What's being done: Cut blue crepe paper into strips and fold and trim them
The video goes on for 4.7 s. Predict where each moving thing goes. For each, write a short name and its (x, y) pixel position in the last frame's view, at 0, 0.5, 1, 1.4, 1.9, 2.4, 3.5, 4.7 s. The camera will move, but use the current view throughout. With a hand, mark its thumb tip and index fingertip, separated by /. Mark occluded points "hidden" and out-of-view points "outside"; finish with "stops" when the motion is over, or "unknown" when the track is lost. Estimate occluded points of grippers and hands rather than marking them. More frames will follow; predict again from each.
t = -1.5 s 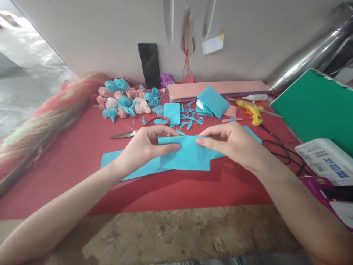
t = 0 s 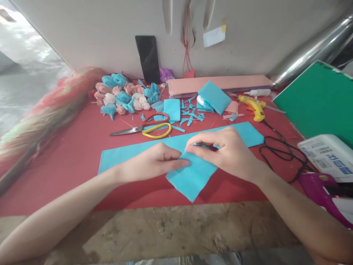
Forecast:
folded blue crepe paper piece: (192, 174) (187, 201) (185, 203) (187, 201) (193, 178) (193, 165) (216, 161) (173, 133)
left hand: (191, 165)/(167, 170) (190, 186)/(167, 187) (189, 186)/(168, 188) (192, 185)/(163, 183) (192, 165)/(166, 172) (190, 156)/(169, 168) (190, 168)/(188, 188) (177, 139)/(176, 171)
right hand: (186, 149)/(186, 154) (188, 175)/(197, 184) (180, 181)/(194, 184) (203, 177)/(221, 180) (194, 157)/(202, 160) (202, 119)/(201, 136) (207, 124)/(213, 133) (170, 165)/(184, 172)

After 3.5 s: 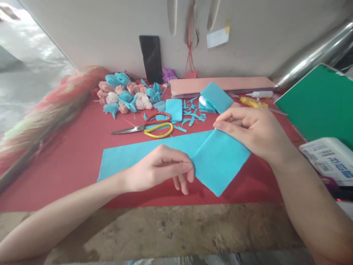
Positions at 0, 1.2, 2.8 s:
folded blue crepe paper piece: (220, 161) (176, 132) (194, 135)
left hand: (193, 168)/(191, 187) (179, 139)/(178, 171) (162, 118)/(177, 134)
right hand: (211, 124)/(216, 133) (173, 164)/(186, 172) (185, 150)/(187, 163)

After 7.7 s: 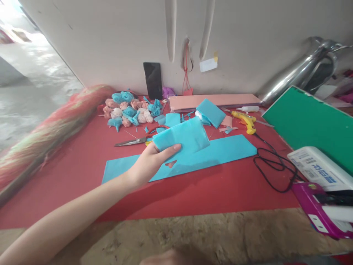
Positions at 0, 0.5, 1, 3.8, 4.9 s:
folded blue crepe paper piece: (183, 138) (186, 145) (183, 138) (180, 140) (178, 142)
left hand: (182, 146)/(169, 158) (186, 152)/(178, 166) (185, 153)/(179, 160) (183, 155)/(170, 166) (181, 153)/(171, 160)

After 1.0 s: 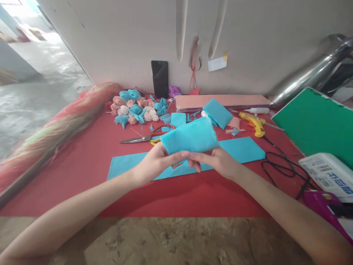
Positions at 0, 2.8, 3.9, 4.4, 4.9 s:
folded blue crepe paper piece: (190, 138) (188, 140) (185, 142) (178, 140) (185, 139)
left hand: (192, 153)/(185, 160) (189, 155)/(177, 166) (187, 153)/(177, 160) (191, 151)/(187, 177) (174, 132)/(187, 135)

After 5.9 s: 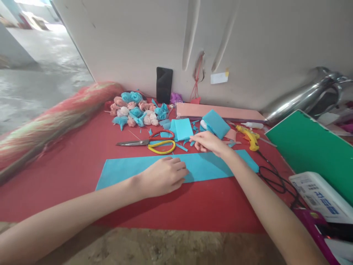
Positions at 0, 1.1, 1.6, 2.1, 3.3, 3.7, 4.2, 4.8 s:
long blue crepe paper strip: (192, 167) (171, 183) (171, 151) (159, 196) (162, 140) (167, 145) (129, 168) (122, 163)
scissors with red and yellow handles: (146, 143) (146, 143) (146, 143) (146, 143) (211, 121) (265, 133) (237, 162) (236, 167)
right hand: (190, 137)/(190, 144) (217, 169)/(209, 170) (229, 154)/(217, 150) (200, 161)/(193, 161) (212, 130)/(211, 122) (250, 142)/(257, 130) (240, 170)/(230, 153) (244, 173)/(231, 160)

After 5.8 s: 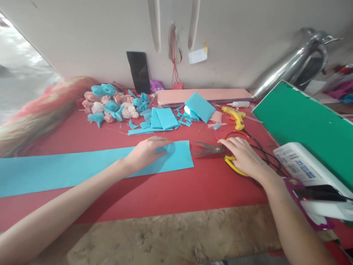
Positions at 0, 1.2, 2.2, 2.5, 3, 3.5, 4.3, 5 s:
scissors with red and yellow handles: (220, 150) (218, 150) (210, 157) (210, 161) (208, 163) (205, 164) (208, 167) (203, 168)
left hand: (164, 151)/(172, 145) (179, 149)/(182, 148) (179, 142)/(175, 149) (180, 144)/(179, 147) (176, 156)/(188, 151) (174, 157)/(187, 154) stops
right hand: (232, 153)/(218, 142) (226, 153)/(216, 141) (225, 157)/(207, 150) (223, 161)/(206, 155) (221, 163)/(202, 155) (219, 163)/(200, 157) (224, 163)/(208, 164) (219, 165)/(199, 156)

